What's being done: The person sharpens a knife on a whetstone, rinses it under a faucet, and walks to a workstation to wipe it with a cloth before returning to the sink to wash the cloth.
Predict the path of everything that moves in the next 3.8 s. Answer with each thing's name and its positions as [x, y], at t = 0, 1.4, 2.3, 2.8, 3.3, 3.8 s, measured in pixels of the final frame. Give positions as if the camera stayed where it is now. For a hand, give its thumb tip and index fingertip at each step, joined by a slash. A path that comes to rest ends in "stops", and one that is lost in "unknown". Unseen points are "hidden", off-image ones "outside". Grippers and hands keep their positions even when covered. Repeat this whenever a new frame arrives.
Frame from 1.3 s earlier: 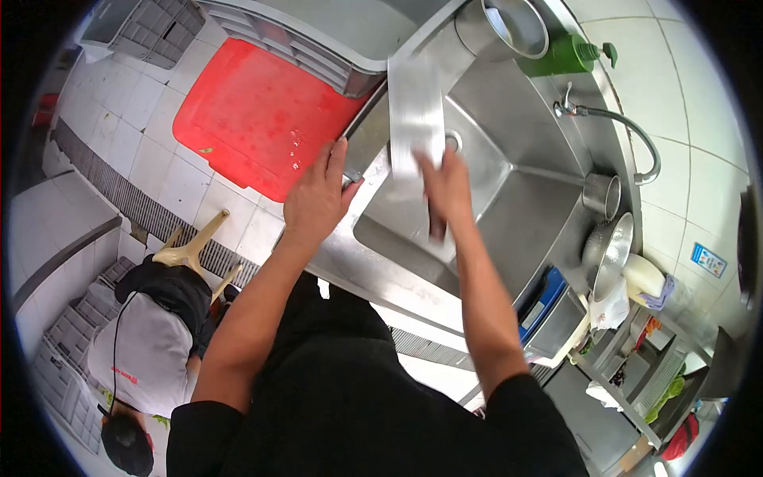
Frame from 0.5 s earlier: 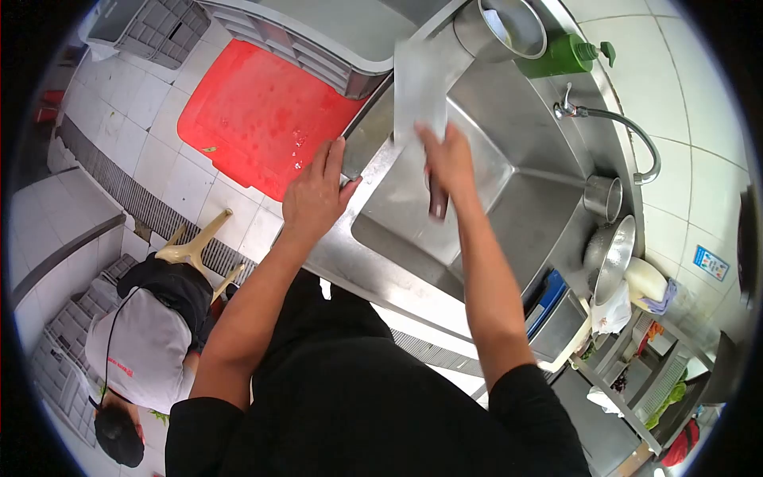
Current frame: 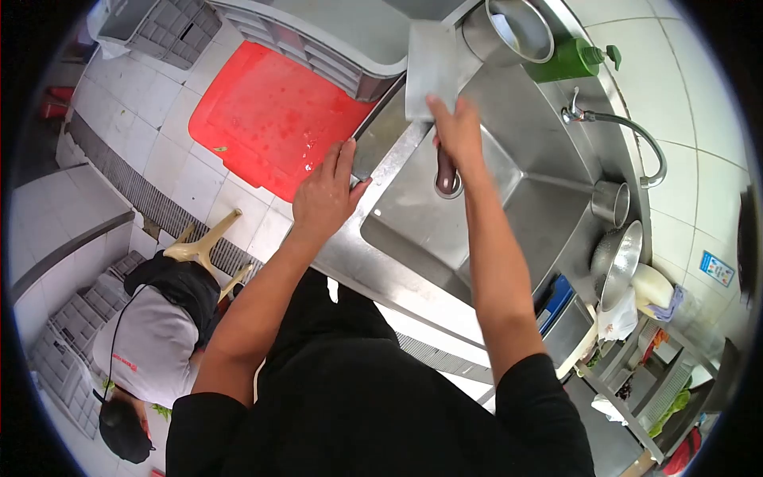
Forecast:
steel cleaver with wooden handle: [433, 88] [424, 183] [429, 134] [435, 102] [433, 78] [432, 75]
right hand: [430, 104]/[439, 117] [428, 208]/[432, 205] [430, 154]/[436, 161] [437, 118]/[440, 126] [433, 98]/[439, 111] [433, 97]/[442, 109]

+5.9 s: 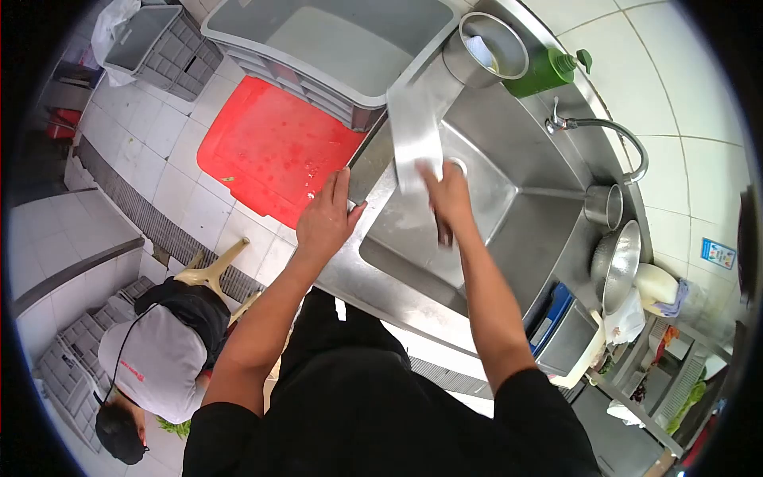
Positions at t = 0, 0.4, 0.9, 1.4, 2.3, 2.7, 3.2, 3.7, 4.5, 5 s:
steel cleaver with wooden handle: [417, 148] [411, 222] [409, 215] [413, 181] [417, 99] [418, 175] [415, 195] [418, 215] [416, 100] [414, 112]
right hand: [421, 167]/[433, 176] [417, 230]/[422, 228] [418, 224]/[425, 222] [416, 203]/[423, 203] [419, 111]/[433, 129] [423, 189]/[432, 191] [424, 213]/[431, 209] [421, 228]/[426, 237] [418, 117]/[427, 129] [416, 124]/[429, 135]

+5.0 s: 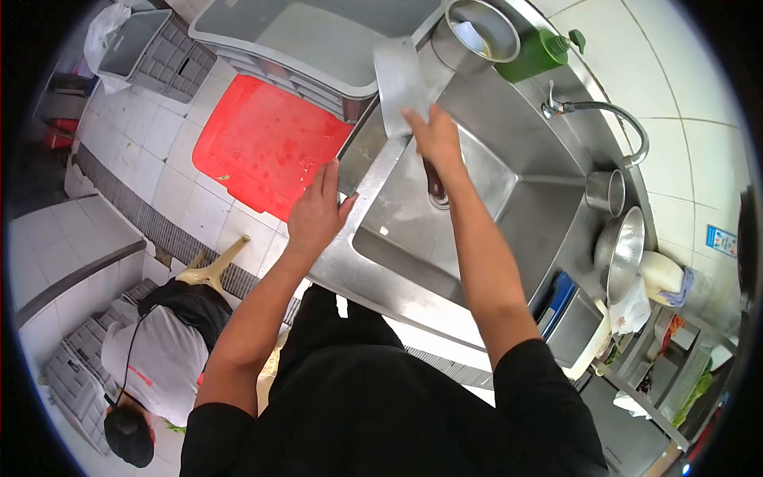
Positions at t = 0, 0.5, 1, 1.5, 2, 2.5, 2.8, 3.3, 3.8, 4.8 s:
steel cleaver with wooden handle: [403, 100] [404, 115] [405, 155] [410, 197] [407, 53] [365, 104] [383, 149] [451, 204] [410, 107] [396, 183]
right hand: [405, 112]/[419, 123] [405, 127]/[417, 135] [409, 166]/[418, 169] [415, 208]/[422, 218] [407, 92]/[424, 69] [370, 157]/[379, 137] [384, 198]/[392, 179] [458, 261]/[461, 255] [420, 128]/[423, 136] [404, 241]/[410, 215]

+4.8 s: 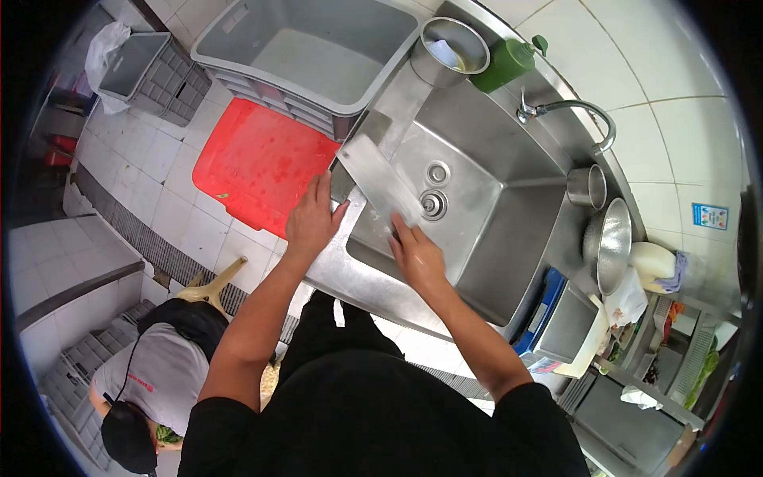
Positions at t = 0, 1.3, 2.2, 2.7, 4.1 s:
steel cleaver with wooden handle: [383, 188] [388, 113] [426, 199] [420, 198] [395, 141]
left hand: [345, 202]/[325, 171] [346, 204]/[325, 172] [416, 220]/[416, 192] [378, 206]/[379, 191] [342, 205]/[322, 183]
right hand: [393, 241]/[397, 217] [396, 131]/[400, 143] [434, 233]/[419, 233] [426, 231]/[413, 233] [401, 160]/[403, 168]

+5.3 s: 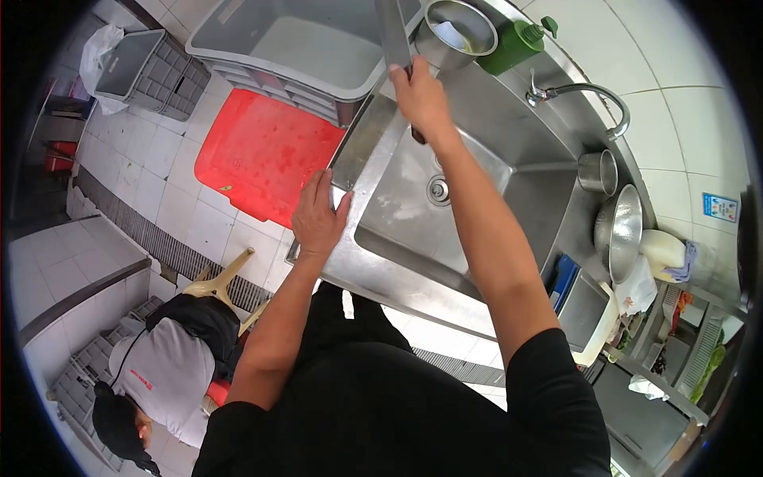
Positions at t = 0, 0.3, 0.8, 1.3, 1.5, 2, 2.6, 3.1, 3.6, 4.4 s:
steel cleaver with wooden handle: [397, 45] [357, 100] [424, 203] [479, 224] [488, 229] [476, 221] [402, 96] [403, 171] [482, 183] [514, 154]
left hand: [348, 194]/[328, 171] [349, 194]/[328, 172] [349, 194]/[329, 172] [475, 229]/[476, 205] [488, 244]/[488, 211] [427, 203]/[417, 181] [352, 190]/[335, 167] unknown
right hand: [396, 71]/[408, 71] [361, 137]/[366, 119] [441, 251]/[444, 235] [482, 246]/[470, 262] [488, 253]/[476, 266] [480, 244]/[473, 251] [407, 111]/[418, 113] [415, 199]/[424, 199] [476, 191]/[475, 202] [517, 163]/[512, 171]

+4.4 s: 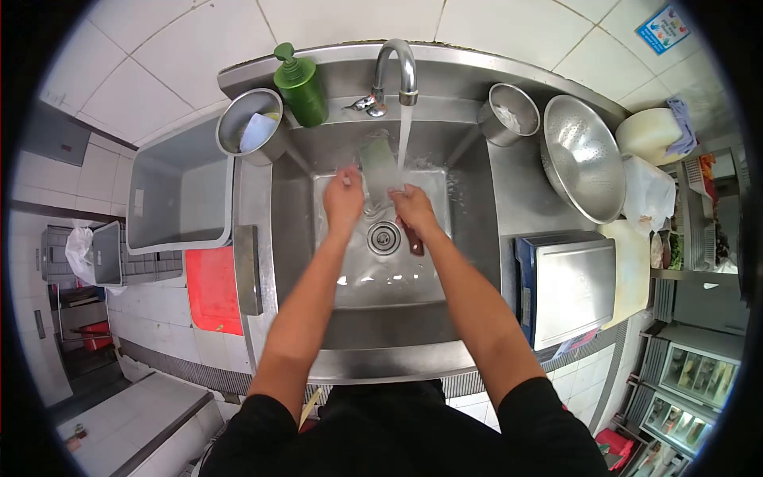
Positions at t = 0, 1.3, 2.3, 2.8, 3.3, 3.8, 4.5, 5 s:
steel cleaver with wooden handle: [383, 182] [347, 212] [374, 183] [352, 179] [351, 165] [344, 179] [344, 184] [360, 188]
blue and green scouring sponge: [256, 131] [253, 134] [371, 143] [400, 184] [388, 188] [391, 186] [407, 187] [392, 210]
left hand: [358, 172]/[350, 171] [354, 214]/[363, 221] [388, 179]/[396, 180] [373, 180]/[380, 179] [373, 177]/[382, 179] [365, 180]/[376, 182] [358, 183]/[366, 188] [379, 194]/[386, 198]
right hand: [391, 190]/[394, 200] [249, 128]/[256, 124] [352, 147]/[347, 131] [387, 193]/[388, 171] [376, 195]/[384, 179] [377, 187]/[389, 183] [388, 188]/[403, 185] [383, 204]/[391, 198]

